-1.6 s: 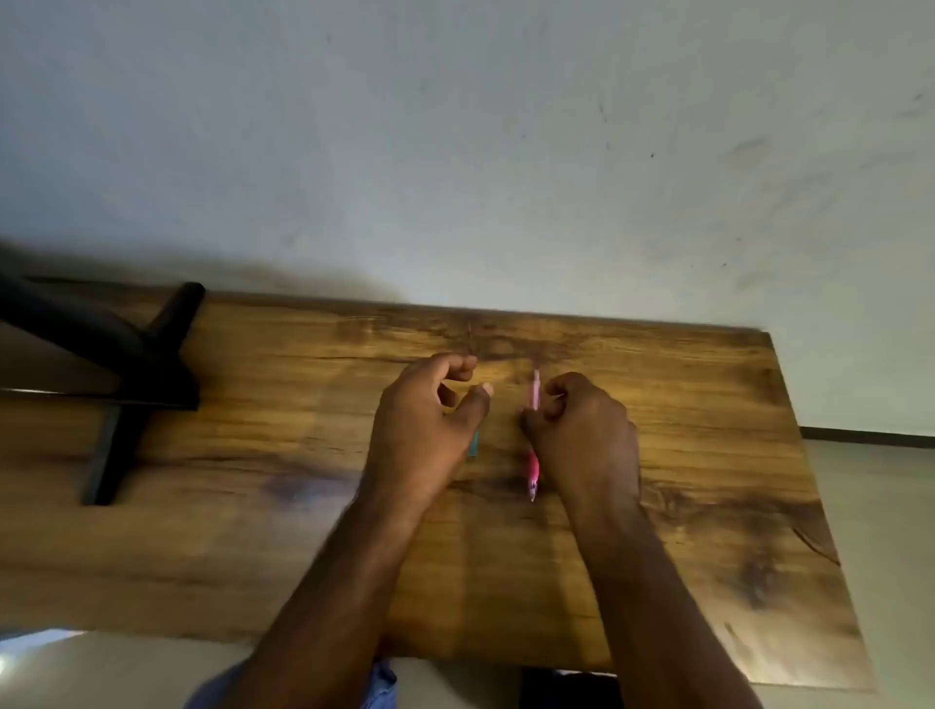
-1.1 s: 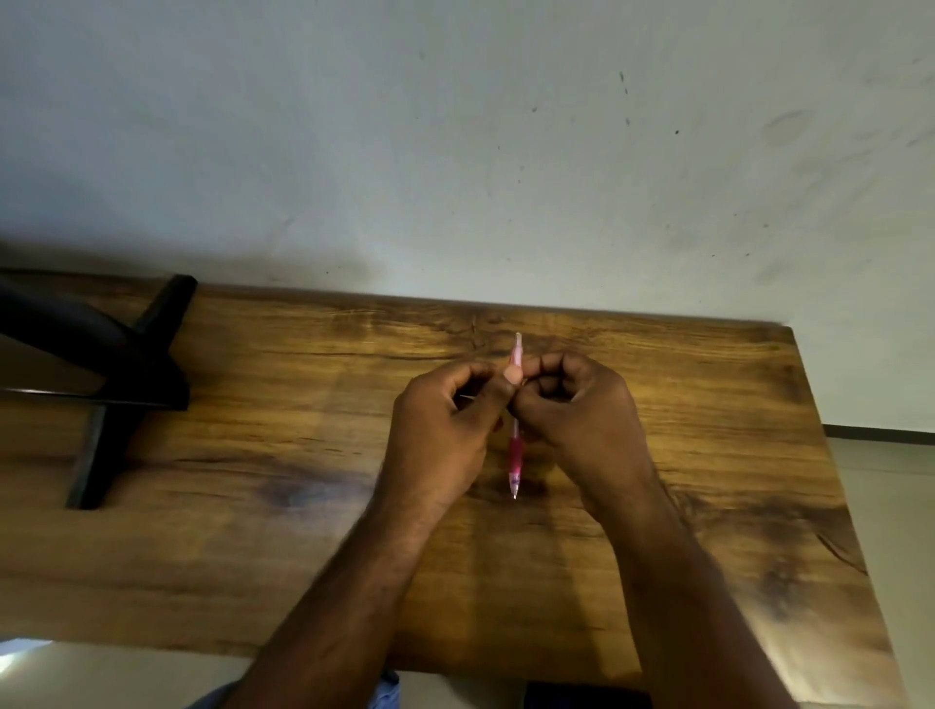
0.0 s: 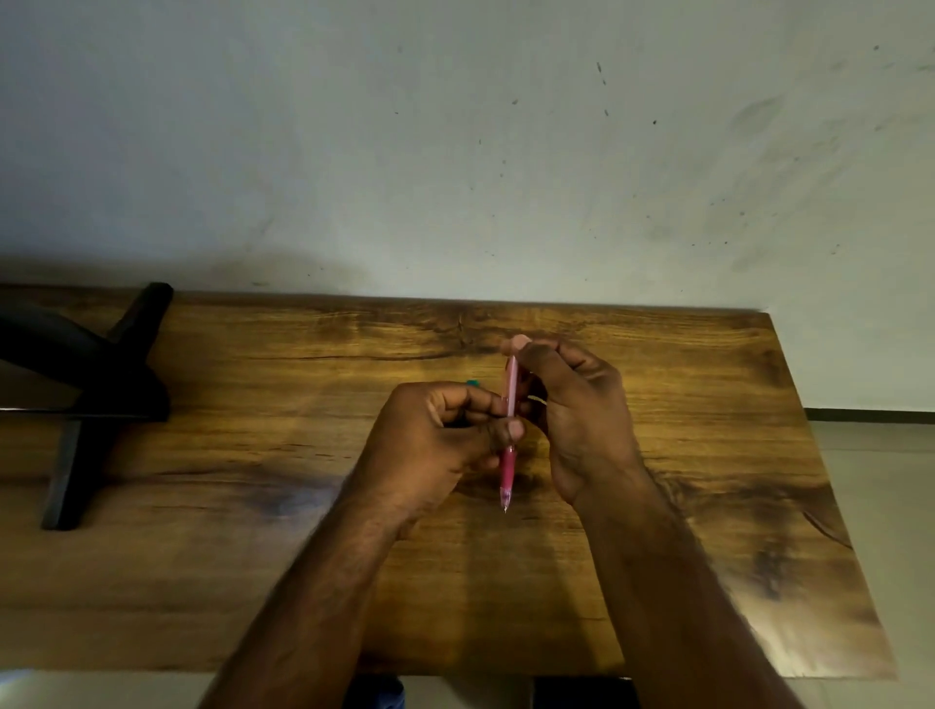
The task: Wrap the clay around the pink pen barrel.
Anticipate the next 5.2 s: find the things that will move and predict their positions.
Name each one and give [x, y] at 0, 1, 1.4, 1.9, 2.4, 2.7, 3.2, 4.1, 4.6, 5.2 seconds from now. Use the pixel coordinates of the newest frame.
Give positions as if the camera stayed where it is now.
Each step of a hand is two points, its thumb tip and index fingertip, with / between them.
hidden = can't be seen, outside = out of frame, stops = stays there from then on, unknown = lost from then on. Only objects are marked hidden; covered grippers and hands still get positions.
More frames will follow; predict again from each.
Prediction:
teal lead case: [472, 386] [472, 386] [472, 386] [472, 386] [472, 386] [472, 386] [472, 386] [469, 416] [469, 410] [480, 398]
small teal case cap: [472, 383] [472, 383] [472, 383] [472, 383] [472, 383] [472, 383] [472, 383] [470, 386] [474, 385] [510, 382]
small pink pencil cap: [514, 346] hidden hidden hidden [532, 395] [532, 395] hidden hidden hidden hidden
left hand: [514, 429]/[513, 414] [509, 429]/[500, 413] [508, 430]/[499, 413] [517, 436]/[507, 420] [520, 443]/[510, 427] [520, 447]/[508, 430] [516, 443]/[510, 428] [482, 413]/[468, 405] [481, 419]/[472, 409] [496, 411]/[489, 377]
right hand: [518, 343]/[506, 352] [524, 384]/[541, 398] [519, 385]/[541, 399] [520, 349]/[515, 363] [552, 362]/[556, 383] [541, 381]/[563, 399] [536, 365]/[533, 379] [487, 459]/[512, 426] [501, 402]/[535, 408] [519, 369]/[525, 362]

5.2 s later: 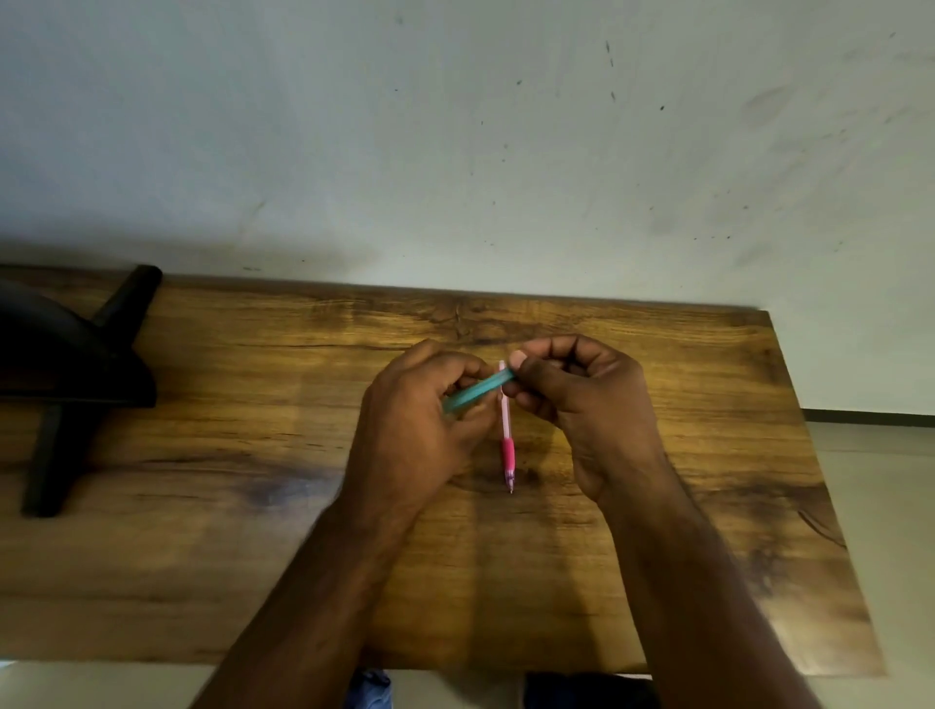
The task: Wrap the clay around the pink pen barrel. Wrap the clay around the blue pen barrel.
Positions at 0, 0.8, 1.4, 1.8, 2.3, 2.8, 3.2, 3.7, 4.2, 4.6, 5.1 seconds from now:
teal lead case: [476, 390] [444, 369] [447, 368] [455, 374] [455, 376] [459, 367] [462, 366] [462, 366] [429, 352] [436, 383] [438, 383]
small teal case cap: [507, 374] [480, 402] [461, 421] stops
left hand: [493, 404]/[486, 369] [460, 371]/[451, 342] [464, 371]/[457, 342] [466, 380]/[463, 347] [473, 381]/[467, 348] [462, 377]/[466, 338] [456, 374]/[465, 337] [447, 371]/[465, 337] [440, 356]/[441, 326] [446, 386]/[440, 359] [493, 373]/[481, 336]
right hand: [517, 362]/[523, 354] [465, 401]/[453, 388] [510, 353]/[509, 334] [503, 359]/[512, 342] [512, 360]/[528, 351] [498, 372]/[483, 359] [493, 372]/[481, 360] [489, 380]/[481, 364] [525, 362]/[521, 346] [533, 355]/[540, 338] [519, 363]/[533, 331]

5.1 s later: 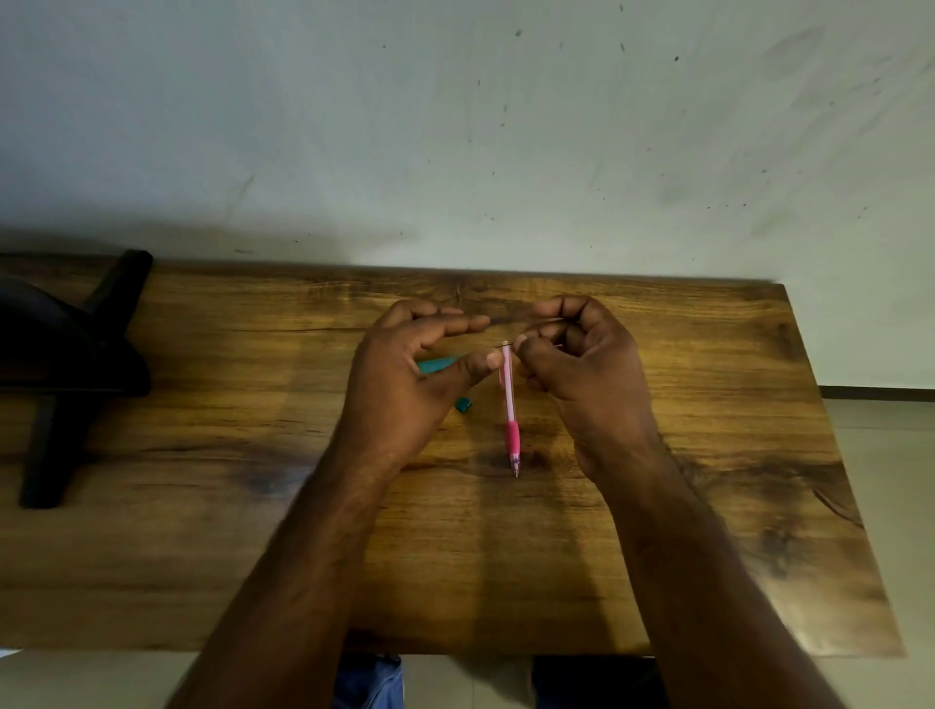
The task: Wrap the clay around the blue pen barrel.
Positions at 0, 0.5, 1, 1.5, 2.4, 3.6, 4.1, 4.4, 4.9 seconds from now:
pink mechanical pencil: [510, 409] [510, 409] [510, 409] [510, 409] [511, 409] [473, 337] [459, 334] stops
thin pencil lead: [511, 342] [501, 340] [536, 369] [581, 406] [554, 378] [580, 272] [566, 260] stops
left hand: [495, 354]/[482, 315] [481, 330]/[481, 324] [498, 333]/[502, 323] [483, 381]/[494, 370] [519, 389]/[507, 396] [491, 353]/[472, 324] [486, 346]/[469, 318] stops
right hand: [522, 343]/[537, 309] [513, 330]/[515, 307] [523, 329]/[518, 324] [566, 352]/[564, 356] [553, 350]/[545, 350] [558, 286]/[553, 289] [548, 278]/[540, 278] stops

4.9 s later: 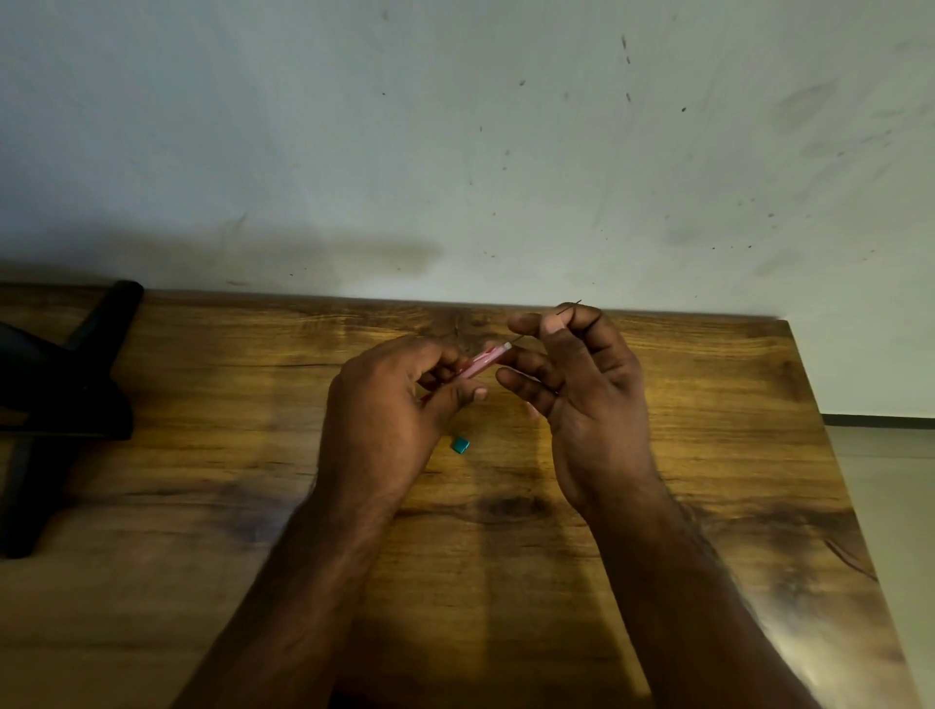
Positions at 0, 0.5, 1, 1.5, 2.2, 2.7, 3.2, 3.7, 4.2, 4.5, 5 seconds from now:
small pink pencil cap: [532, 412] [532, 412] [532, 412] [532, 412] [532, 412] [532, 412] [532, 412] [532, 412] [537, 370] [541, 341] [523, 342]
thin pencil lead: [570, 307] [532, 329] [537, 368] [593, 382] hidden hidden hidden hidden hidden hidden hidden
left hand: [482, 387]/[467, 356] [484, 384]/[472, 355] [487, 386]/[474, 356] [468, 379]/[459, 346] [476, 372]/[470, 340] [478, 365]/[473, 333] stops
right hand: [552, 322]/[544, 324] [525, 343]/[521, 342] [554, 322]/[517, 338] [553, 375]/[556, 378] [546, 381]/[554, 365] [535, 345]/[548, 329] [532, 346]/[552, 330] [542, 351]/[554, 334] [530, 404]/[520, 394] [557, 342]/[548, 328] [538, 350]/[531, 328]

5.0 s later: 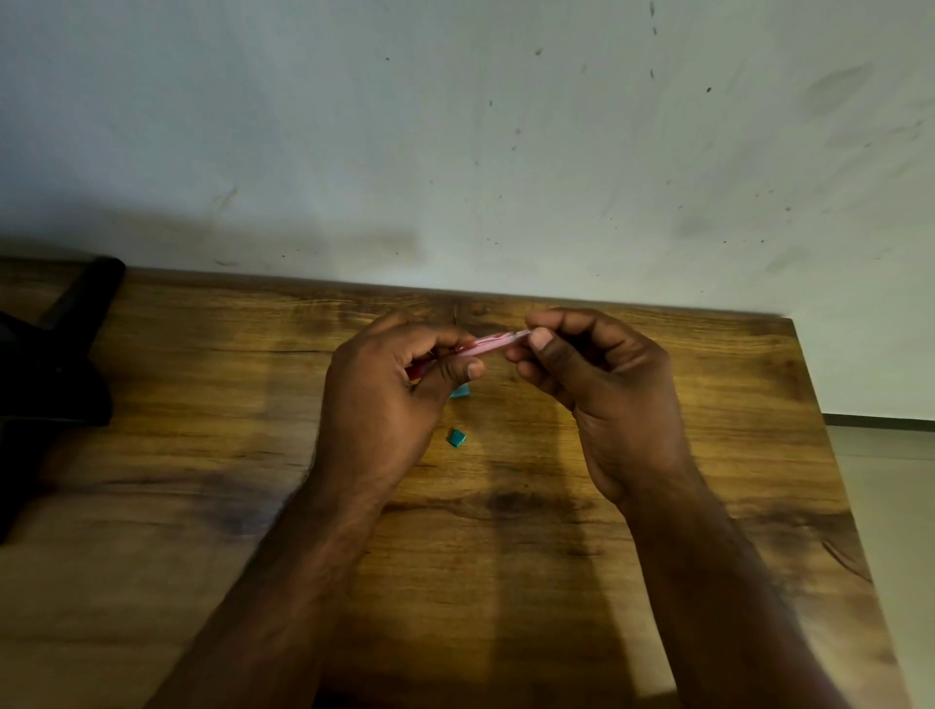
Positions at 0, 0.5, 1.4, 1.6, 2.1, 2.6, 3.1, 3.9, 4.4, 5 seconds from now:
pink mechanical pencil: [456, 354] [452, 356] [515, 393] [519, 407] [515, 424] stops
teal lead case: [459, 390] [459, 390] [459, 390] [459, 390] [459, 390] [459, 390] [436, 395] [458, 373] [453, 377] [451, 382]
small teal case cap: [456, 437] [456, 437] [456, 437] [456, 437] [456, 437] [456, 437] [472, 407] [499, 357] [495, 362] [472, 367]
small pink pencil cap: [527, 333] [517, 338] [518, 311] [512, 333] [502, 355] [504, 354] [503, 350] hidden hidden [504, 353]
left hand: [475, 355]/[470, 327] [473, 357]/[470, 328] [511, 362]/[513, 353] [459, 351]/[461, 339] [439, 370]/[436, 349] [447, 372]/[445, 354] [441, 370]/[444, 357] [482, 373]/[471, 352] [480, 375]/[469, 355] [471, 381]/[460, 370]
right hand: [543, 342]/[536, 318] [536, 345]/[529, 322] [529, 341]/[514, 349] [518, 362]/[516, 366] [511, 373]/[510, 372] [503, 370]/[510, 366] [447, 430]/[460, 415] [513, 359]/[511, 349] [509, 363]/[511, 354] [519, 365]/[519, 345]

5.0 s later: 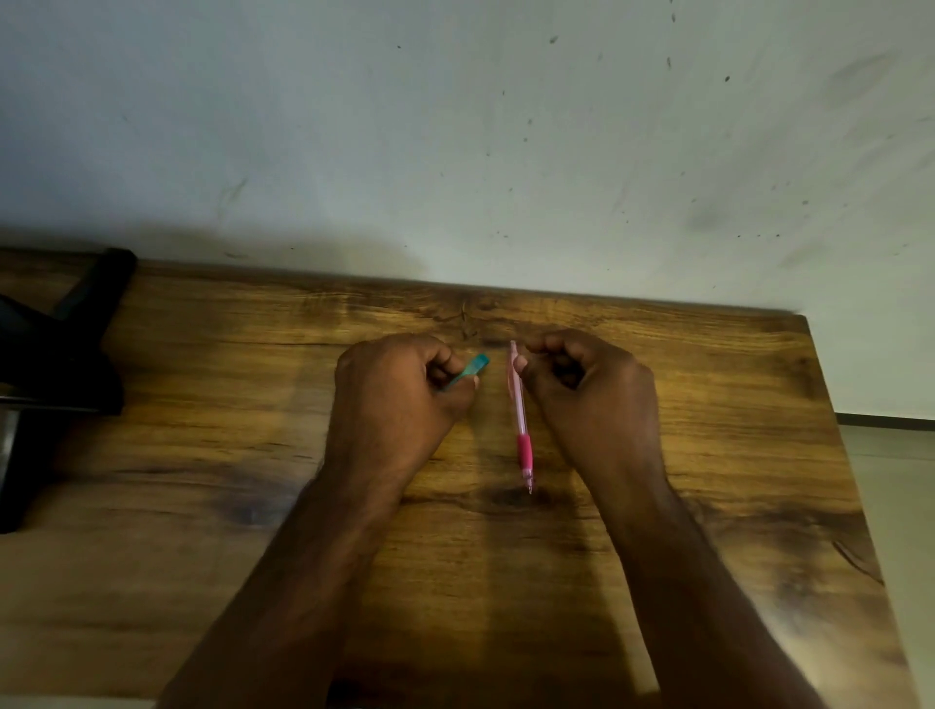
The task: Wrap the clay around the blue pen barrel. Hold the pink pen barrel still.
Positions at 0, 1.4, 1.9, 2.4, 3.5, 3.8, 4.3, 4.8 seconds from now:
pink mechanical pencil: [520, 417] [607, 357] stops
teal lead case: [460, 376] [481, 374] [484, 371] hidden hidden hidden hidden hidden
small pink pencil cap: [513, 348] [688, 322] [687, 320] [682, 320] [683, 320] stops
left hand: [479, 376]/[468, 365] [483, 338]/[474, 356] [487, 342]/[479, 362] stops
right hand: [527, 360]/[528, 339] [689, 309]/[637, 351] [691, 308]/[636, 348] [680, 307]/[630, 329] [690, 308]/[636, 347] stops

